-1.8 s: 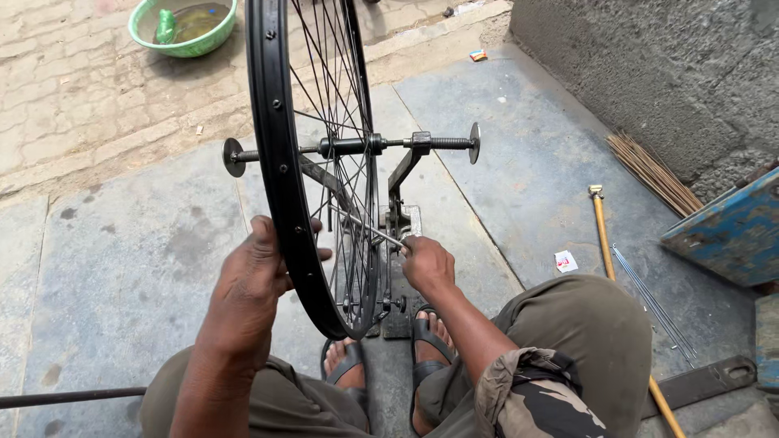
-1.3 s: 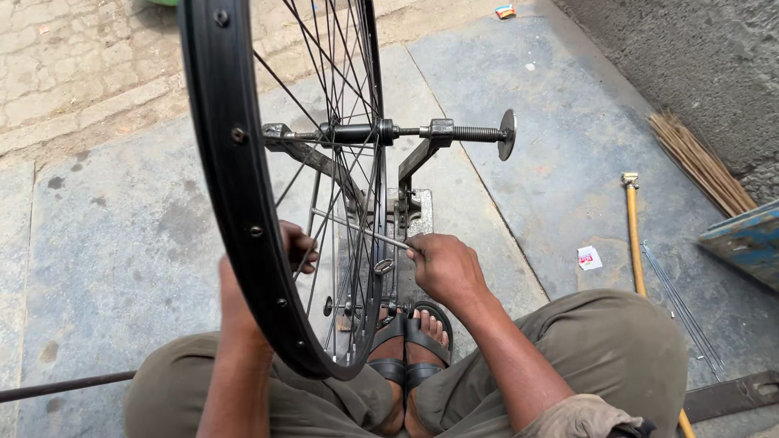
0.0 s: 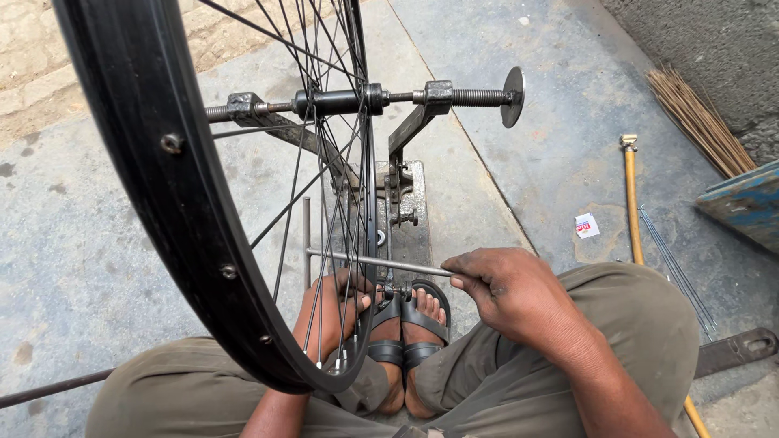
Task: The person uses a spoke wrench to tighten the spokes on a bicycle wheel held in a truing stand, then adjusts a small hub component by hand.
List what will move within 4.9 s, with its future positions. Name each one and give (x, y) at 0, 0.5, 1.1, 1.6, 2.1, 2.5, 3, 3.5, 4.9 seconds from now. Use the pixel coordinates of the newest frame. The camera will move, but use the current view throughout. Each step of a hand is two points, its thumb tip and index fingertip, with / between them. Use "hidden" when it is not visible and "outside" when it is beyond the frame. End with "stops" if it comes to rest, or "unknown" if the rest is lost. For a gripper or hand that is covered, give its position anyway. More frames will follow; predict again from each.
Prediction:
black spoked bicycle wheel: (262, 152) (263, 158) (252, 176) (256, 192) (241, 201) (267, 200) (273, 170) (239, 145) (253, 238)
metal T-handle wrench: (380, 262) (414, 252) (432, 255) (417, 237) (490, 274) (537, 209) (533, 248) stops
round metal spoke wrench: (379, 238) (379, 238) (379, 238) (379, 238) (379, 238) (379, 238) hidden hidden (295, 243)
left hand: (364, 299)/(362, 293) (367, 304)/(352, 293) (366, 300)/(350, 287) (366, 300)/(354, 289) (360, 295)/(352, 288) (358, 302)/(351, 293) (368, 299)/(361, 292) (354, 296)/(358, 285) (204, 398)/(178, 314)
right hand: (454, 281)/(446, 268) (498, 276)/(485, 257) (519, 257)/(502, 235) (486, 219)/(483, 210) (556, 241)/(554, 232) (544, 234)/(538, 223) (393, 249)/(384, 233) (412, 221)/(417, 216) (279, 351)/(279, 256)

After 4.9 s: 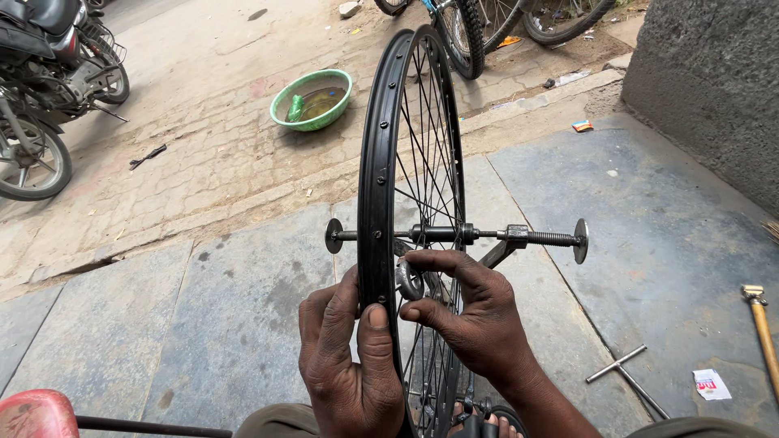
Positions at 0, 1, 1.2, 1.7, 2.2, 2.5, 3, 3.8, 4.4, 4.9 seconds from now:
black spoked bicycle wheel: (409, 231) (423, 228) (420, 223) (416, 235) (426, 233) (402, 227) (394, 214) (404, 213) (406, 220) (417, 220)
round metal spoke wrench: (409, 280) (411, 288) (405, 285) (407, 245) (419, 230) (431, 255) hidden hidden hidden hidden
left hand: (370, 308)/(363, 269) (381, 294)/(374, 257) (378, 295)/(368, 260) (370, 298)/(357, 255) (393, 293)/(372, 249) (371, 290)/(351, 251) (390, 306)/(372, 266) (404, 281)/(404, 258) (399, 289)/(391, 261) (407, 286)/(397, 259)
right hand: (403, 315)/(411, 259) (414, 308)/(409, 268) (412, 288)/(396, 272) (404, 248)/(389, 253) (431, 223)/(411, 232) (427, 272)/(432, 245) (450, 289)/(452, 267) (447, 257)/(434, 261) (425, 307)/(429, 259) (428, 259)/(404, 272)

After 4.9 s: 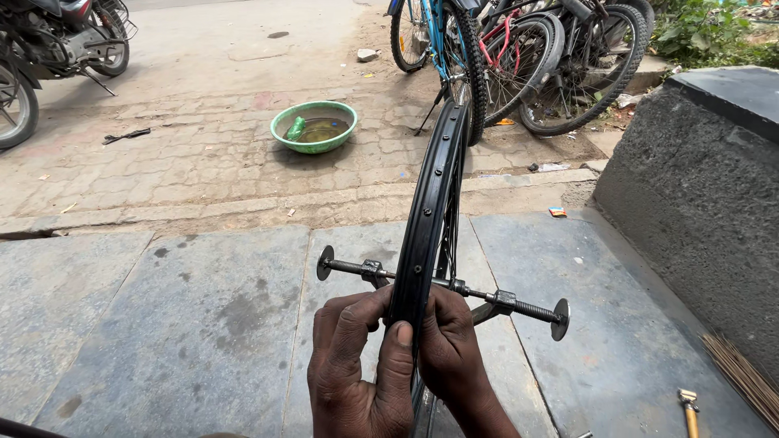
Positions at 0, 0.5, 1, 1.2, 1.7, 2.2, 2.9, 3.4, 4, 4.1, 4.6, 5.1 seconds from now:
black spoked bicycle wheel: (426, 255) (422, 261) (416, 258) (418, 262) (417, 260) (416, 258) (414, 255) (433, 244) (432, 246) (428, 247) (411, 266) outside
round metal spoke wrench: hidden hidden hidden hidden (412, 323) (414, 323) (418, 323) (445, 290) hidden hidden hidden (494, 376)
left hand: (403, 320)/(397, 290) (389, 326)/(382, 292) (377, 323)/(363, 298) (385, 342)/(364, 301) (388, 323)/(370, 286) (389, 321)/(377, 346) (387, 343)/(383, 352) (411, 321)/(403, 309) (413, 343)/(412, 303) (410, 342)/(402, 300) (399, 332)/(384, 287) outside/(428, 378)
right hand: (422, 297)/(391, 305) (398, 331)/(392, 299) (414, 315)/(384, 311) (420, 302)/(402, 300) (405, 338)/(412, 302) (402, 301)/(393, 321) (427, 318)/(406, 303) (453, 296)/(438, 299) (438, 307)/(428, 305) (433, 315)/(410, 306) (421, 354)/(411, 318) (464, 396)/(450, 359)

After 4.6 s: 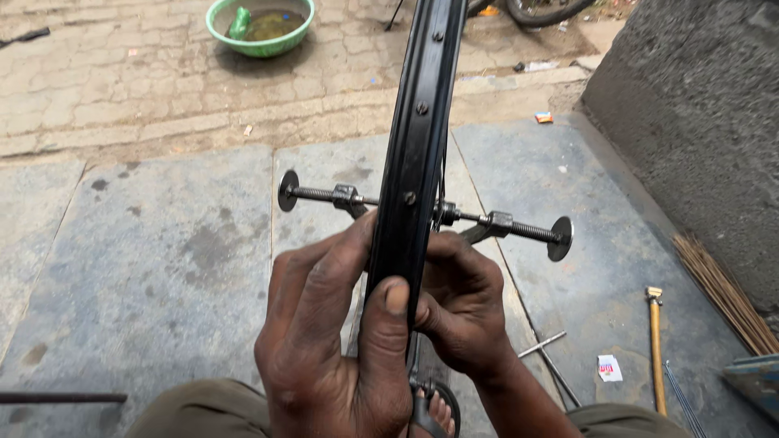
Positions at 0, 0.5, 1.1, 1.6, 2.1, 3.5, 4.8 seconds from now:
black spoked bicycle wheel: (411, 195) hidden hidden (471, 191) (443, 189) (471, 183) (466, 200)
right hand: (418, 300)/(404, 257) (467, 343)/(450, 300) (480, 315)/(442, 273) (464, 258)/(433, 276) (434, 300)/(415, 264) (454, 287)/(454, 235) (451, 323)/(458, 271)

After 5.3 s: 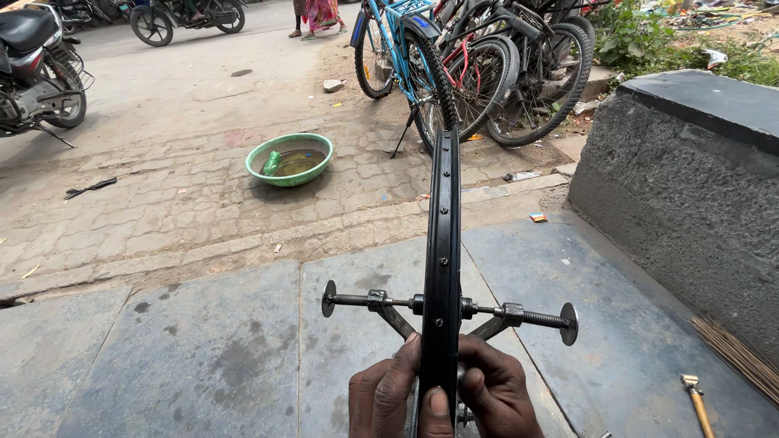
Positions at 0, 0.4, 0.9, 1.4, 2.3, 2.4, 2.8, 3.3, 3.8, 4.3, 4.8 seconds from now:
black spoked bicycle wheel: (443, 282) (439, 288) (436, 286) (444, 280) (440, 301) (431, 300) (425, 313) (446, 310) (396, 319) (375, 319) (366, 317)
round metal spoke wrench: hidden hidden hidden (462, 365) hidden hidden hidden hidden (430, 415) (440, 408) (430, 421)
left hand: (440, 389)/(416, 340) (431, 382)/(417, 342) (434, 377)/(422, 376) (439, 364)/(429, 334) (434, 362)/(421, 327) (426, 354)/(416, 320) (423, 368)/(413, 331) (439, 422)/(432, 396) outside/(413, 416) outside/(401, 402) (413, 417)/(412, 404)
right hand: (468, 370)/(442, 362) (443, 382)/(444, 352) (454, 352)/(431, 357) (459, 366)/(439, 341) (462, 342)/(433, 324) (455, 332)/(425, 320) (441, 335)/(414, 325) (433, 392)/(435, 379) (423, 414)/(433, 398) (445, 403)/(448, 395) (439, 414)/(425, 411)

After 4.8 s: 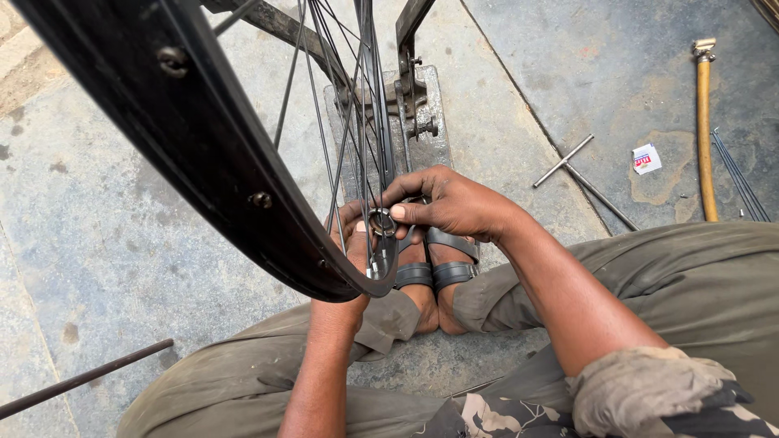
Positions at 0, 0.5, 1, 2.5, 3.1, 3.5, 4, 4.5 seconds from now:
black spoked bicycle wheel: (256, 122) (259, 119) (246, 113) (254, 112) (245, 112) (232, 105) (236, 101) (244, 111)
left hand: (361, 225)/(361, 206) (357, 219)/(353, 203) (367, 227)/(350, 206) (371, 233)/(365, 221) (377, 228)/(355, 206) (369, 233)/(341, 216) (367, 242)/(345, 216) (368, 243)/(345, 214)
right hand: (391, 214)/(378, 211) (368, 221)/(384, 204) (380, 228)/(364, 211) (392, 217)/(376, 207) (381, 229)/(363, 204) (376, 228)/(368, 213) (385, 209)/(378, 197) (388, 207)/(384, 194)

